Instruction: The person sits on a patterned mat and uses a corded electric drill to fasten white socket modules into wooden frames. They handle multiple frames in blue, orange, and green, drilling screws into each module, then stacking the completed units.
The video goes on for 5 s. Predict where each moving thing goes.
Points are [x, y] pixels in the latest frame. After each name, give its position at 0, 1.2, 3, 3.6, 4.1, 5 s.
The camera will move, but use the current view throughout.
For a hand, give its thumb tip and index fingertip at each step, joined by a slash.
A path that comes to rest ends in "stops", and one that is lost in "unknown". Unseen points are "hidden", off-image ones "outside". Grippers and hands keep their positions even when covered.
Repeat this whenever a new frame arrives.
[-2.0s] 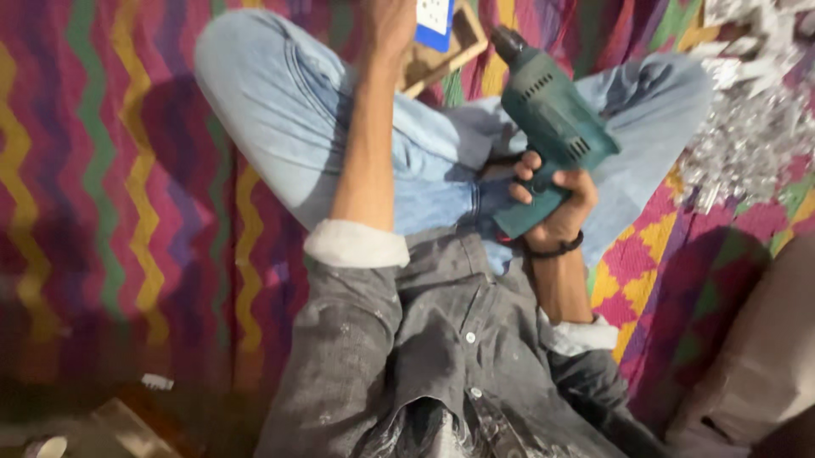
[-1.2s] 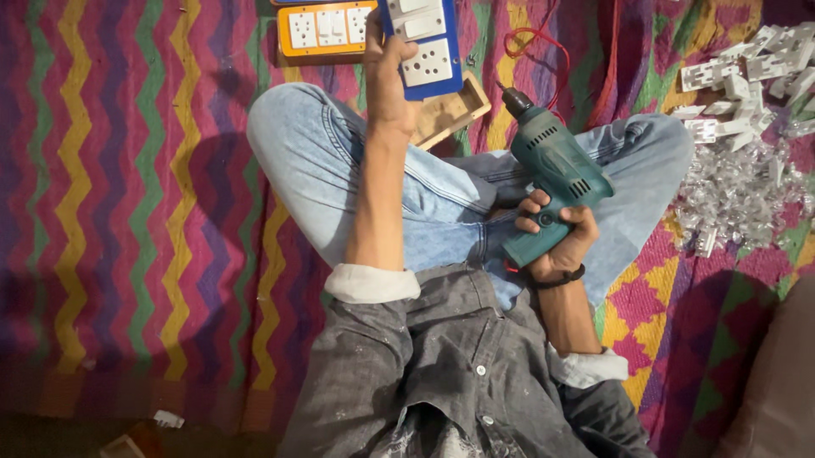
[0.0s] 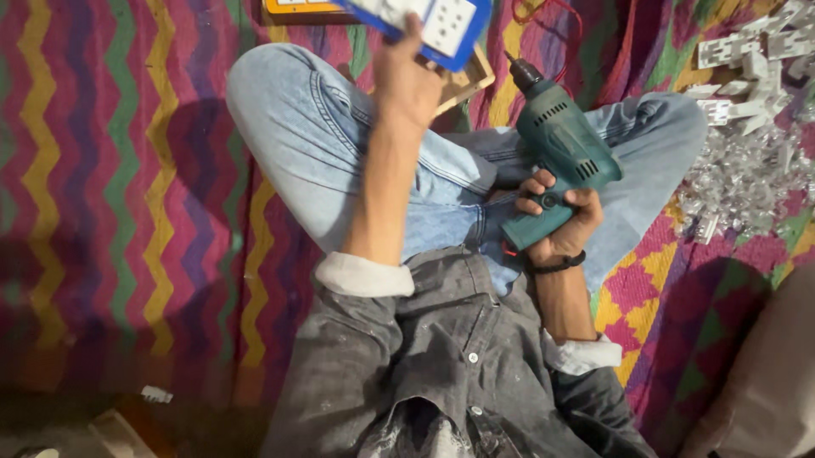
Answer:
teal corded electric drill: [565, 140] [561, 142] [486, 152] [504, 151] [521, 151] [599, 163]
blue socket panel: [418, 18] [444, 73] hidden hidden [337, 44] [337, 44]
orange socket panel: hidden hidden outside outside outside [463, 92]
left hand: [412, 15]/[426, 10] [462, 87]/[491, 35] outside outside outside [462, 115]/[475, 69]
right hand: [573, 195]/[548, 155] [571, 191]/[549, 155] outside outside [546, 198]/[527, 181] [578, 237]/[585, 203]

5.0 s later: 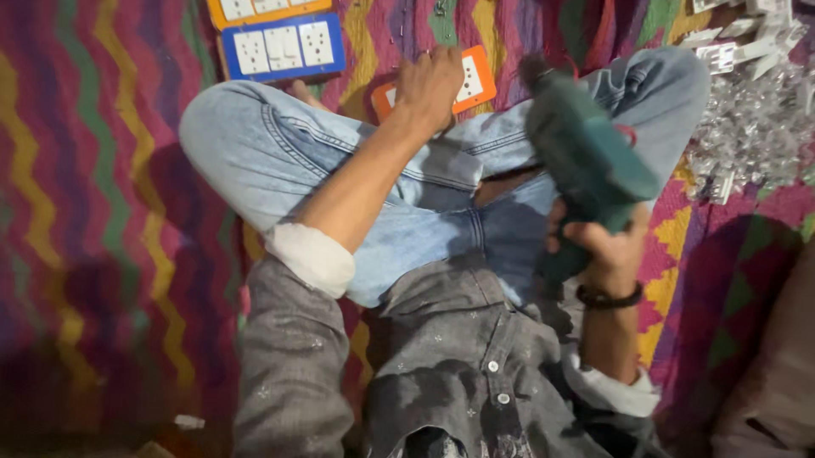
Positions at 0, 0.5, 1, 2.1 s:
teal corded electric drill: [583, 146] [539, 160] [536, 163] [515, 173]
orange socket panel: [434, 87] [441, 94] [441, 95] [460, 95]
left hand: [440, 107]/[446, 58] [459, 80]/[468, 58] [455, 76]/[464, 64] [442, 91]/[443, 85]
right hand: [571, 229]/[575, 190] [534, 234]/[531, 192] [531, 232]/[529, 190] [518, 244]/[516, 208]

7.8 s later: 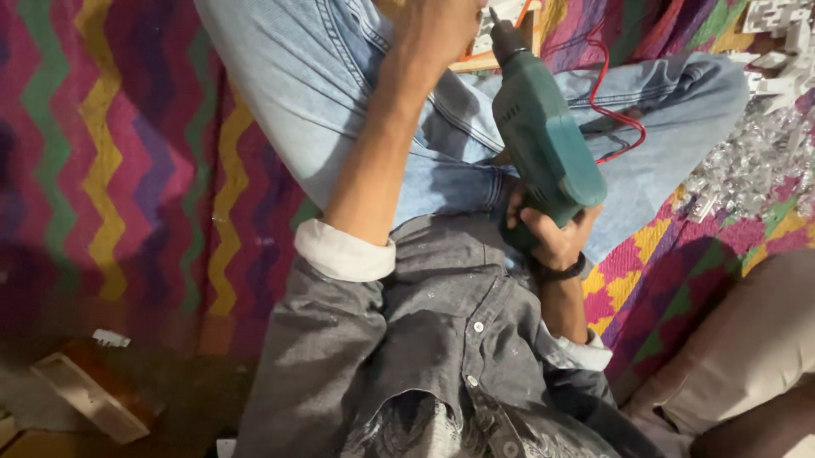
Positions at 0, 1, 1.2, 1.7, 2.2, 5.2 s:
teal corded electric drill: [545, 137] [540, 126] [538, 123] [543, 124] [537, 125] [632, 120]
orange socket panel: [494, 23] outside outside outside outside hidden
left hand: [472, 1]/outside outside outside outside [467, 6]/outside unknown
right hand: [528, 211]/[536, 172] [528, 194]/[526, 161] [526, 194]/[522, 162] [533, 191]/[531, 161] [533, 186]/[532, 156] [629, 197]/[616, 142]

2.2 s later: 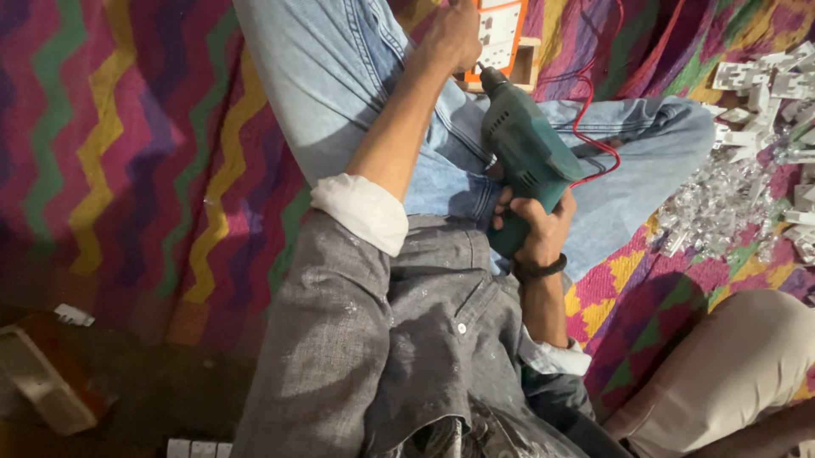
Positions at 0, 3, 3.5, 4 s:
teal corded electric drill: [527, 145] [613, 151] [612, 149] [576, 163]
orange socket panel: [497, 31] hidden [479, 48] outside
wooden box frame: [503, 66] [503, 66] [468, 68] outside
right hand: [519, 201]/[520, 174] [607, 221]/[597, 171] [609, 216]/[596, 169] [572, 225]/[564, 174]

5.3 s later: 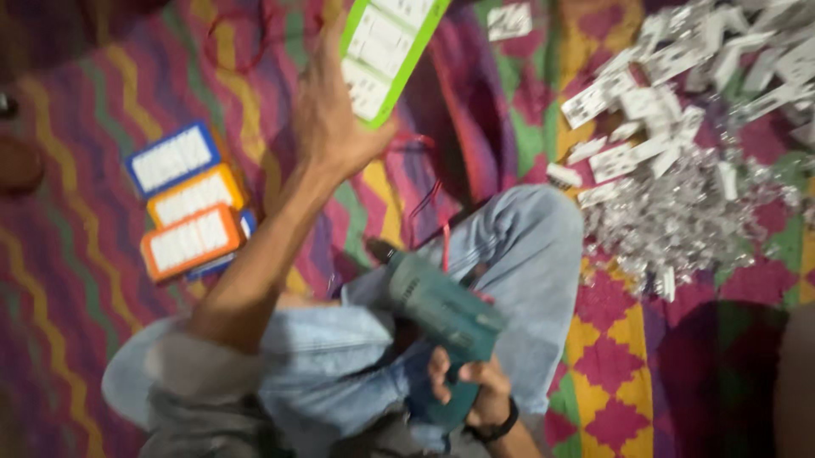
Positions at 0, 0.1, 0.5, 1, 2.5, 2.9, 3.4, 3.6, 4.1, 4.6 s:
teal corded electric drill: [443, 308] [462, 308] [590, 246] [456, 349] [485, 302] [439, 310] [444, 312] [450, 319] [439, 324] [432, 320]
green socket panel: [386, 45] [339, 118] [359, 251] [304, 295] [386, 220] [386, 225] [385, 225] [387, 233] [390, 231] [399, 224]
left hand: [388, 110]/[336, 24] [337, 179]/[292, 102] [338, 280]/[337, 225] [392, 283]/[441, 254] [394, 220]/[384, 192] [382, 219]/[380, 202] [381, 218]/[381, 209] [388, 223]/[387, 212] [361, 229]/[368, 221] [369, 220]/[367, 213]
right hand: [469, 371]/[445, 336] [490, 374]/[461, 357] [607, 394]/[577, 293] [458, 414]/[473, 345] [482, 382]/[475, 343] [450, 390]/[447, 361] [457, 397]/[451, 367] [462, 408]/[455, 380] [455, 414]/[448, 384] [447, 400]/[446, 382]

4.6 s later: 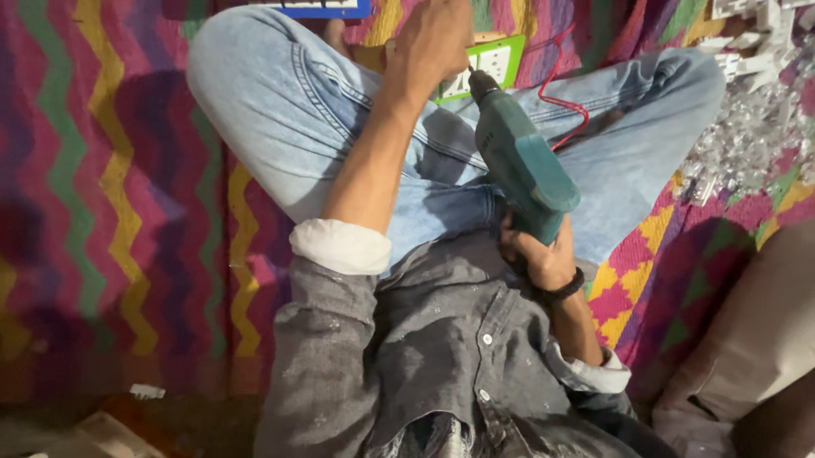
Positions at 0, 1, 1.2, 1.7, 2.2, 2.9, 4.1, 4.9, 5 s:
teal corded electric drill: [523, 155] [520, 155] [519, 155] [509, 160] [499, 161] [563, 158] [510, 150] [499, 156] [497, 155]
green socket panel: [474, 69] [478, 67] [477, 67] [471, 60] [477, 59] [468, 27] [466, 34] [467, 27] [467, 26]
left hand: [453, 46]/[455, 37] [449, 50]/[451, 37] [448, 52]/[451, 38] [429, 48]/[431, 33] [434, 44]/[437, 26] outside [471, 6]/[443, 11] [455, 13]/outside [454, 22]/[436, 10]
right hand: [511, 236]/[512, 221] [515, 243]/[511, 226] [511, 239]/[509, 225] [509, 244]/[507, 222] [503, 238]/[502, 211] [537, 244]/[531, 212] [498, 235]/[496, 215] [491, 225]/[492, 208] [490, 226]/[492, 211]

